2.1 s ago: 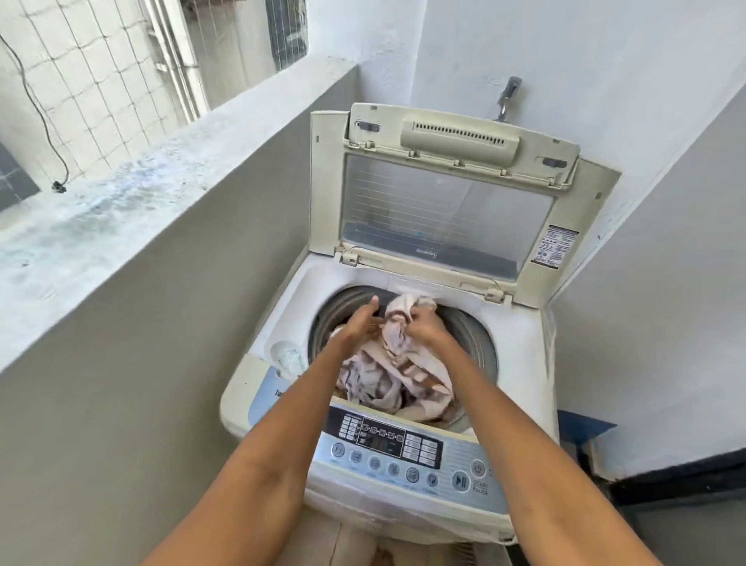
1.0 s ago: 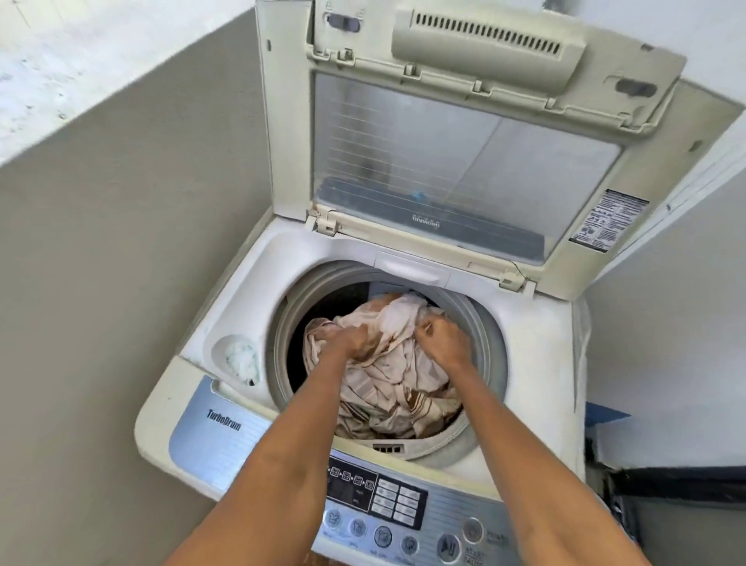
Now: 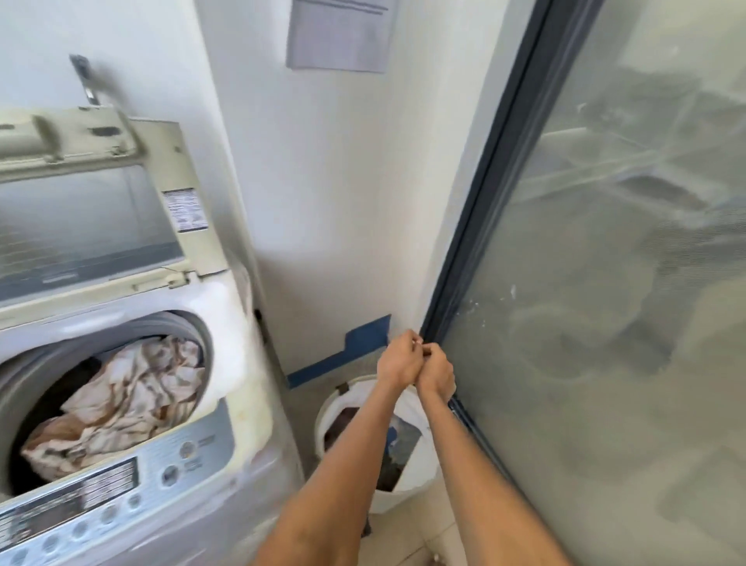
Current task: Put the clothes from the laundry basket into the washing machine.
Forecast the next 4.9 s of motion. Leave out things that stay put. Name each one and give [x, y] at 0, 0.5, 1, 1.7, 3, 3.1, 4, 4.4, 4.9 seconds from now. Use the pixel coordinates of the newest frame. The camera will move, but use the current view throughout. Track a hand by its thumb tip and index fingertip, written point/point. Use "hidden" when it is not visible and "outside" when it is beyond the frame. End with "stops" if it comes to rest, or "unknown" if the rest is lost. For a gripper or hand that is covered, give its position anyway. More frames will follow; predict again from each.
black and white leaf-print garment: hidden [442, 376] [425, 401] [450, 372] [368, 324] [366, 329] [242, 342] [122, 359] outside
left hand: [417, 342]/[420, 344] [458, 398]/[459, 398] [439, 394]/[426, 395] [448, 376]/[436, 365] [337, 220]/[342, 233] [330, 200]/[331, 230] [29, 142]/[45, 108] outside unknown
right hand: [422, 350]/[417, 350] [467, 398]/[464, 398] [437, 404]/[437, 404] [449, 348]/[443, 340] [386, 222]/[394, 242] [387, 197]/[413, 225] [260, 122]/[232, 108] outside [66, 305]/[112, 264]

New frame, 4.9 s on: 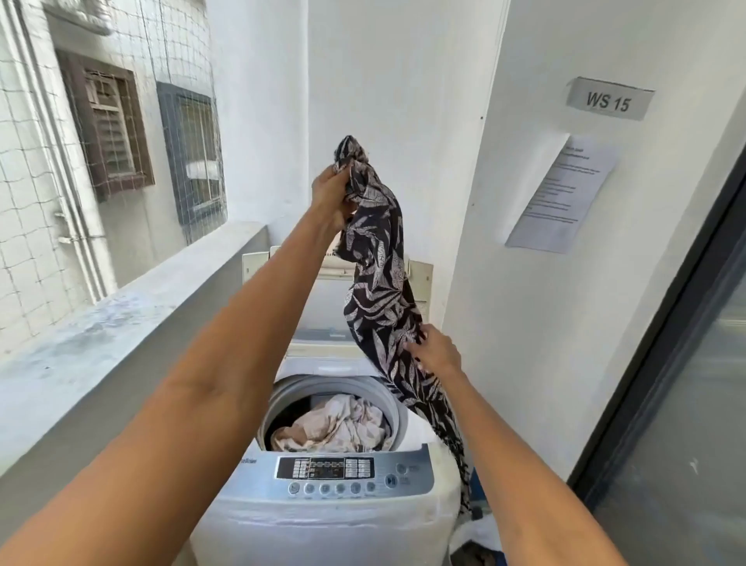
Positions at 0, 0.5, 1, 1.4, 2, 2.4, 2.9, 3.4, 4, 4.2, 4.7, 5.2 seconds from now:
black and white leaf-print garment: [385, 303] [338, 251] [347, 261] [342, 318] [333, 415] [331, 413] [356, 418] stops
dark olive-brown garment: outside outside outside outside outside outside outside outside outside outside [531, 521] [582, 403]
left hand: [356, 173]/[358, 171] [280, 118]/[277, 107] [278, 153]/[278, 144] [291, 241]/[284, 239] [318, 419]/[298, 412] [330, 419]/[317, 424] [454, 385]/[457, 384] [528, 511]/[529, 519] outside outside [515, 491]/[511, 486] [547, 419]/[544, 424]
right hand: [401, 344]/[417, 331] [370, 245]/[363, 243] [397, 194]/[393, 196] [357, 256]/[352, 259] [344, 416]/[343, 414] [341, 426]/[335, 420] [457, 388]/[455, 385] [551, 526]/[543, 526] outside outside [536, 446]/[551, 455] [686, 300]/[689, 308]

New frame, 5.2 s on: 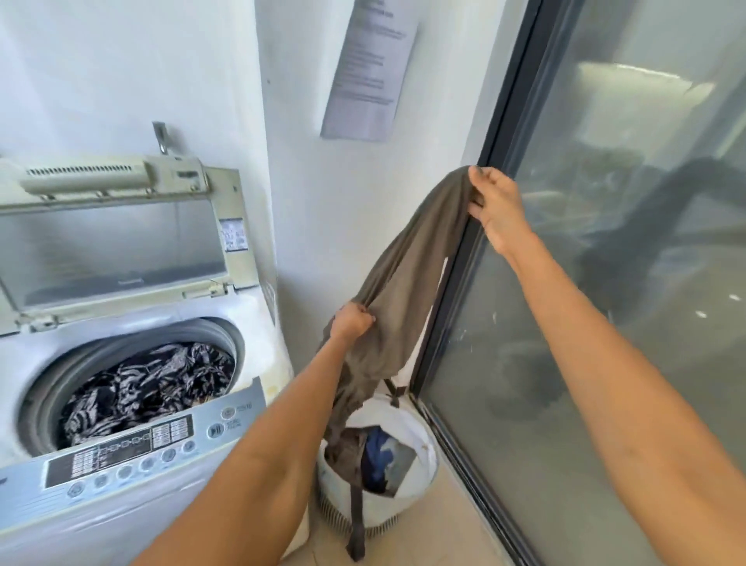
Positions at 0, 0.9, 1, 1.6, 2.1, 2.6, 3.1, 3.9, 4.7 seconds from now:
dark olive-brown garment: [396, 298] [220, 175] [161, 176] [126, 355] [154, 392] [134, 399] stops
blue and grey shirt: [385, 460] [385, 460] [385, 460] [385, 460] [385, 460] [385, 460] [385, 460] [378, 442] [362, 349]
left hand: [370, 320]/[369, 325] outside outside [70, 303]/[68, 300] [156, 406]/[146, 400] [277, 316]/[282, 309] [384, 417]/[379, 421] [360, 451]/[360, 452] [360, 359]/[350, 372]
right hand: [467, 176]/[468, 185] [220, 104]/[220, 95] [168, 83]/[168, 76] [125, 282]/[112, 262] [164, 408]/[157, 406] [289, 306]/[288, 298] [393, 423]/[386, 421] [382, 444]/[386, 444] [384, 310]/[392, 316]

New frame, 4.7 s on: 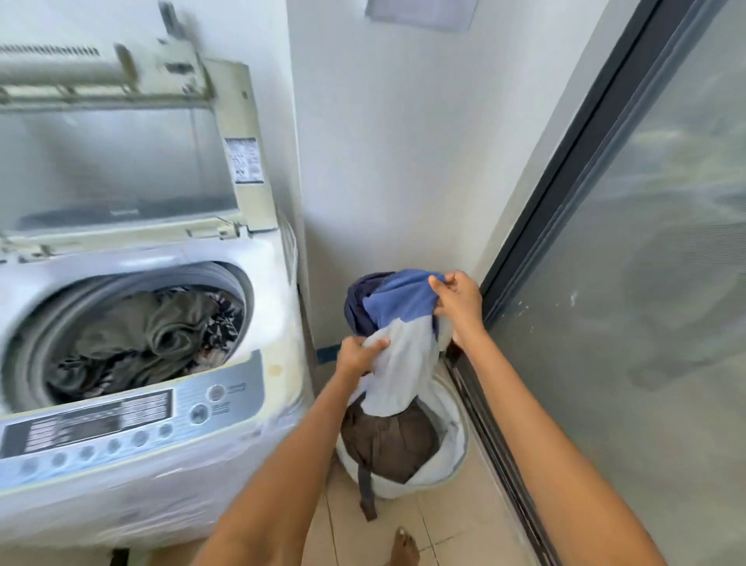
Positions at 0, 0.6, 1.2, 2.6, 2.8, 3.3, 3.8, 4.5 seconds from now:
blue and grey shirt: [394, 327] [399, 325] [342, 230] [59, 161] outside [134, 306] [177, 339] [161, 340]
left hand: [390, 337]/[376, 353] [478, 39]/[444, 78] outside outside outside [55, 242]/[44, 227] [158, 360]/[168, 332] [260, 254]/[269, 255]
right hand: [429, 280]/[439, 290] [466, 229]/[479, 209] [434, 186]/[437, 202] outside outside [101, 208]/[102, 213] [189, 359]/[189, 339] [278, 263]/[276, 255]

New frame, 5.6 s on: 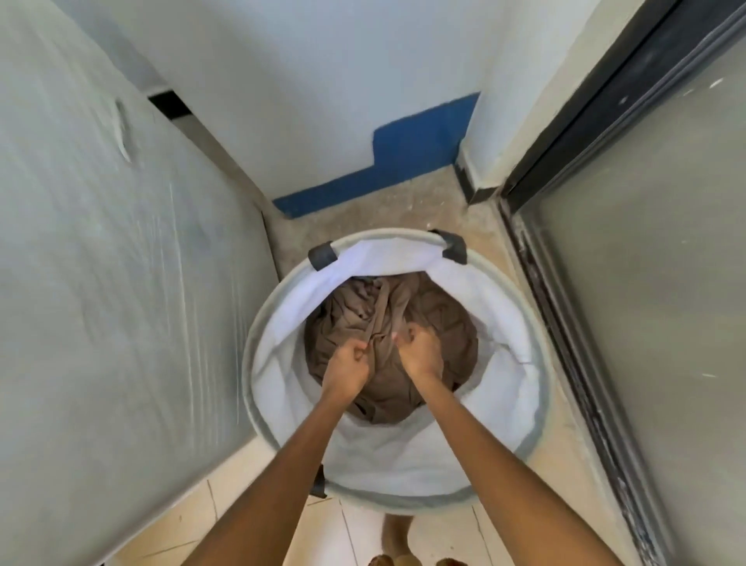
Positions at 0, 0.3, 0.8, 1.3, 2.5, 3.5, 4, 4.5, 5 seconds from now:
large tan sheet: [390, 344] [388, 343] [378, 410] hidden hidden hidden hidden hidden hidden
left hand: [360, 356]/[366, 348] [352, 345]/[351, 335] [314, 349]/[295, 281] unknown
right hand: [395, 334]/[403, 332] [379, 327]/[381, 339] [298, 290]/[290, 313] unknown

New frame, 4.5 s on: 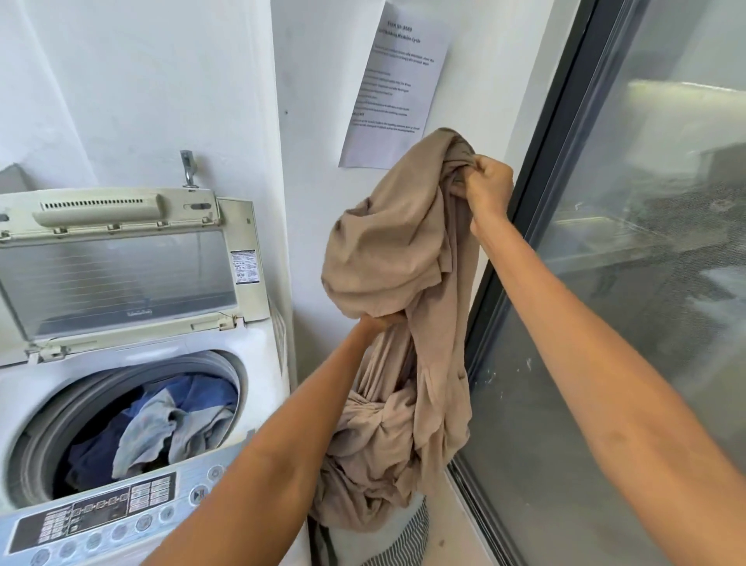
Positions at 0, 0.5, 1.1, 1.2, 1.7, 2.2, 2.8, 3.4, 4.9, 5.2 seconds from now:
large tan sheet: [402, 338] [395, 362] [379, 358] [379, 356] [397, 298] [419, 291] [366, 364] [371, 369] [370, 329] [345, 238]
left hand: [409, 321]/[401, 307] [380, 288]/[380, 294] [358, 255]/[359, 248] [354, 248]/[359, 255] [399, 267]/[363, 242] [372, 285]/[364, 292] [343, 225]/[350, 219] [358, 215]/[365, 218] [303, 150]/[304, 163] outside
right hand: [466, 178]/[451, 169] [443, 244]/[433, 237] [387, 280]/[399, 285] [400, 268]/[405, 275] [443, 122]/[443, 129] [504, 104]/[507, 109] [398, 271]/[397, 235] [398, 237]/[394, 234] [432, 208]/[429, 201] [449, 70]/[440, 59]

